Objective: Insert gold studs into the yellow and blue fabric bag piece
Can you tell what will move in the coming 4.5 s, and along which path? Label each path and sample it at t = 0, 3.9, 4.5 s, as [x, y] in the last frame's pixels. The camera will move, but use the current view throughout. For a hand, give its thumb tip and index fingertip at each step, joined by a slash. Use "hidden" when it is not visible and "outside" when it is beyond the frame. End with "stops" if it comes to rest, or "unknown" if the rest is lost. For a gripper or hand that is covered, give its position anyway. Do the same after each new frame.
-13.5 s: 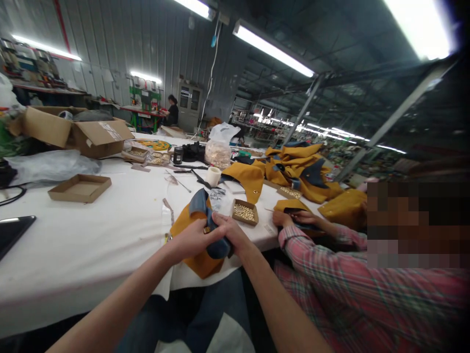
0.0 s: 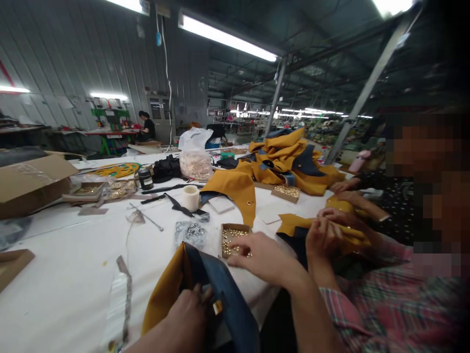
right hand: [232, 257]/[229, 252] [175, 312]/[165, 313] [180, 313]/[172, 312]

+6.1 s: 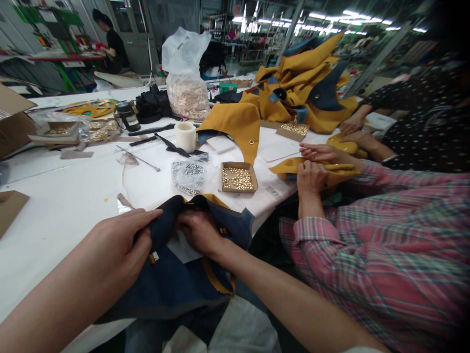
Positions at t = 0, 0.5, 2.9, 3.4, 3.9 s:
yellow and blue fabric bag piece: [180, 263] [186, 257] [209, 224] [211, 220] [190, 256]
left hand: [156, 232]/[167, 221] [139, 229]/[151, 217] unknown
right hand: [183, 225]/[178, 231] [179, 227]/[174, 233] [165, 212]/[170, 206] [167, 222]/[172, 219] [164, 222]/[162, 222]

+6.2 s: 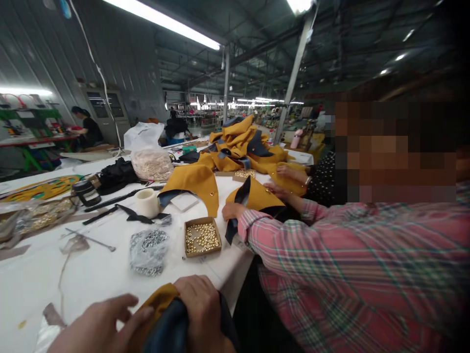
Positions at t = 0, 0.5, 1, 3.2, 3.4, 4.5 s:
yellow and blue fabric bag piece: [175, 322] [180, 310] [176, 323] outside outside outside
left hand: [149, 285]/[143, 296] [202, 240]/[205, 238] [209, 238]/[206, 240] outside unknown
right hand: [178, 291]/[174, 295] [179, 290]/[177, 296] [180, 294]/[176, 299] [167, 352]/[149, 350] [160, 297]/[159, 297] [150, 240]/[152, 238]

